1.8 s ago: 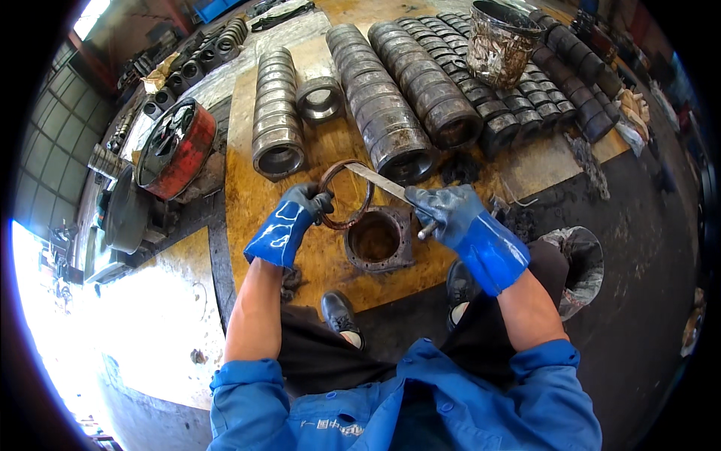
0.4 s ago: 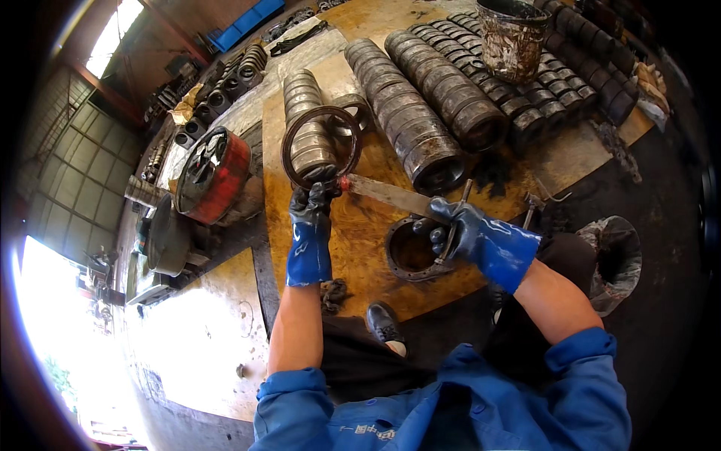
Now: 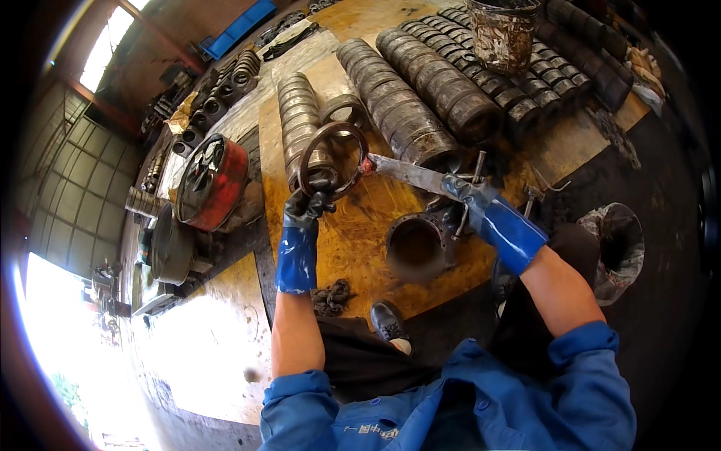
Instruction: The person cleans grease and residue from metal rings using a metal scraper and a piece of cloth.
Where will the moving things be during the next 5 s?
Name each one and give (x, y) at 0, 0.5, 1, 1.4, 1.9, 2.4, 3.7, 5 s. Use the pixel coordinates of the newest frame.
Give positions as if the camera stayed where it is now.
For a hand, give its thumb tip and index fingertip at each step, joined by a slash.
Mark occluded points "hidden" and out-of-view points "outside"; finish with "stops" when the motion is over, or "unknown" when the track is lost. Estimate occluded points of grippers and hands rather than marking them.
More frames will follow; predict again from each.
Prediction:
thin brown metal ring: (333, 161) (357, 187) (309, 148) (301, 147) (308, 146) (319, 147) (291, 149) (340, 155)
flat metal scraper with crossbar handle: (419, 178) (419, 181) (417, 172) (398, 196) (396, 202) (404, 196) (401, 188) (425, 158)
left hand: (319, 191)/(324, 182) (339, 206)/(344, 201) (301, 184)/(304, 172) (301, 185)/(306, 170) (312, 184)/(318, 171) (318, 187)/(320, 176) (301, 183)/(308, 165) (340, 193)/(347, 183)
right hand: (446, 179)/(436, 189) (447, 191)/(442, 185) (455, 173)/(440, 190) (446, 188)/(432, 205) (441, 190)/(427, 213) (445, 185)/(436, 202) (450, 184)/(438, 196) (475, 162)/(455, 171)

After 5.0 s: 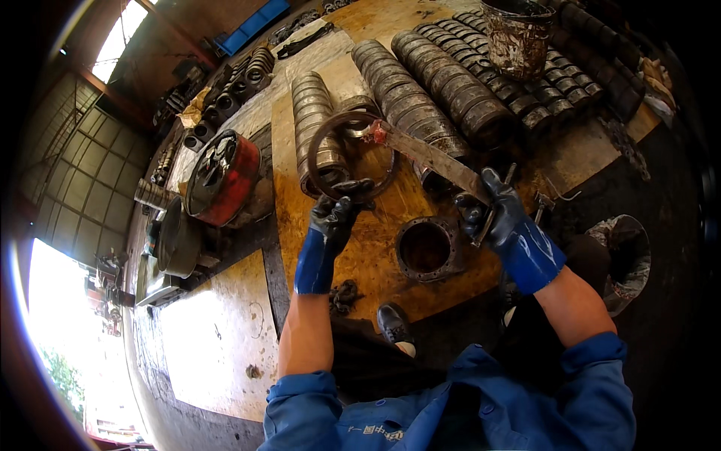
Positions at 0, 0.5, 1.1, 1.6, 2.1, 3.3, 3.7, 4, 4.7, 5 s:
thin brown metal ring: (353, 157) (368, 149) (358, 166) (355, 169) (360, 168) (372, 163) (399, 192) (372, 169) (414, 167) (403, 180)
flat metal scraper with crossbar handle: (437, 163) (494, 108) (633, 271) (613, 316) (626, 319) (443, 160) (417, 169) (432, 171) (427, 176) (413, 190)
left hand: (351, 195)/(358, 185) (358, 192)/(361, 180) (350, 191)/(354, 182) (353, 195)/(356, 184) (353, 189)/(359, 180) (368, 196)/(375, 186) (387, 214)/(390, 210) (368, 197)/(371, 190) (386, 214)/(383, 198) (391, 201)/(387, 192)
right hand: (486, 169)/(466, 177) (538, 140)/(515, 147) (634, 284)/(629, 286) (610, 344)/(612, 335) (634, 335)/(623, 328) (474, 155)/(455, 167) (461, 177)/(452, 179) (474, 175)/(460, 183) (462, 187)/(453, 187) (443, 209)/(437, 200)

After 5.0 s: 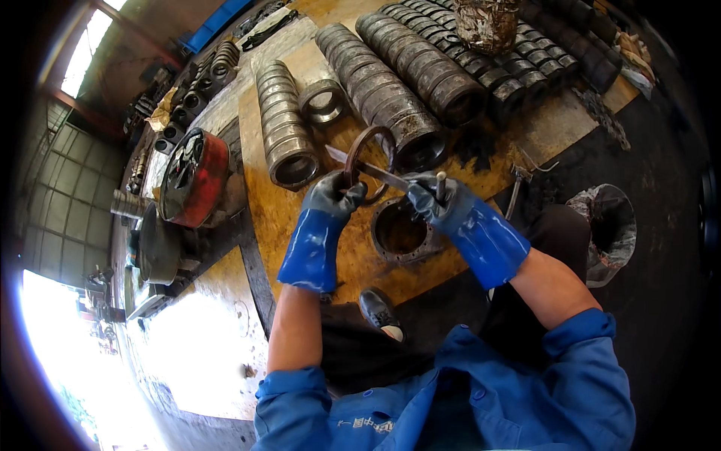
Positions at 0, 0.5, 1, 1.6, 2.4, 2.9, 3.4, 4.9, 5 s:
thin brown metal ring: (370, 165) (342, 178) (345, 185) (350, 197) (318, 151) (306, 137) (346, 186) (350, 171) (349, 169)
flat metal scraper with crossbar handle: (380, 175) (390, 173) (389, 173) (385, 183) (400, 172) (399, 174) (386, 180) (400, 169) (406, 161)
left hand: (359, 187)/(354, 178) (316, 189)/(320, 189) (315, 198)/(325, 197) (324, 201)/(327, 202) (306, 182)/(305, 173) (303, 185)/(306, 176) (327, 203)/(331, 200) (323, 193)/(330, 190) (323, 189)/(330, 186)
right hand: (413, 192)/(406, 183) (435, 199)/(424, 183) (444, 200)/(420, 174) (442, 204)/(419, 185) (436, 178)/(426, 179) (427, 185)/(420, 186) (436, 193)/(422, 186) (454, 170)/(443, 176) (462, 162)/(448, 170)

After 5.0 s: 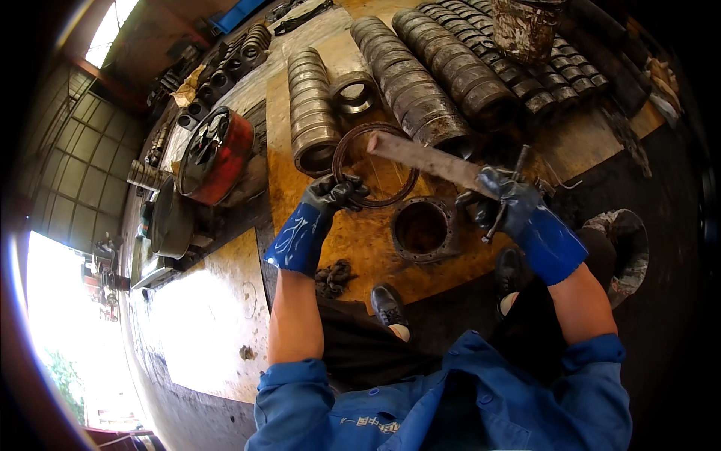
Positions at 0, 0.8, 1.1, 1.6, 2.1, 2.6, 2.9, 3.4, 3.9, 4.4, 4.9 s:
thin brown metal ring: (376, 165) (363, 166) (372, 168) (363, 159) (355, 144) (359, 135) (347, 130) (346, 130) (376, 147) (368, 150) (415, 161)
flat metal scraper with crossbar handle: (435, 163) (435, 165) (439, 160) (434, 172) (433, 180) (418, 181) (403, 193) (424, 179) (443, 159) (434, 166) (451, 165)
left hand: (349, 183)/(356, 181) (342, 183)/(347, 180) (348, 184)/(355, 181) (339, 180)/(348, 176) (334, 176)/(340, 168) (337, 176)/(339, 159) (336, 171)/(335, 156) (325, 170)/(329, 159) (353, 179)/(358, 168) (350, 178)/(353, 169) (391, 190)/(396, 180)
right hand: (489, 170)/(475, 176) (486, 171)/(463, 184) (486, 168)/(467, 177) (488, 170)/(473, 178) (477, 173)/(467, 180) (461, 192)/(451, 197) (447, 207)/(427, 215) (460, 181)/(447, 194) (480, 170)/(463, 175) (474, 179)/(466, 177) (488, 181)/(476, 178)

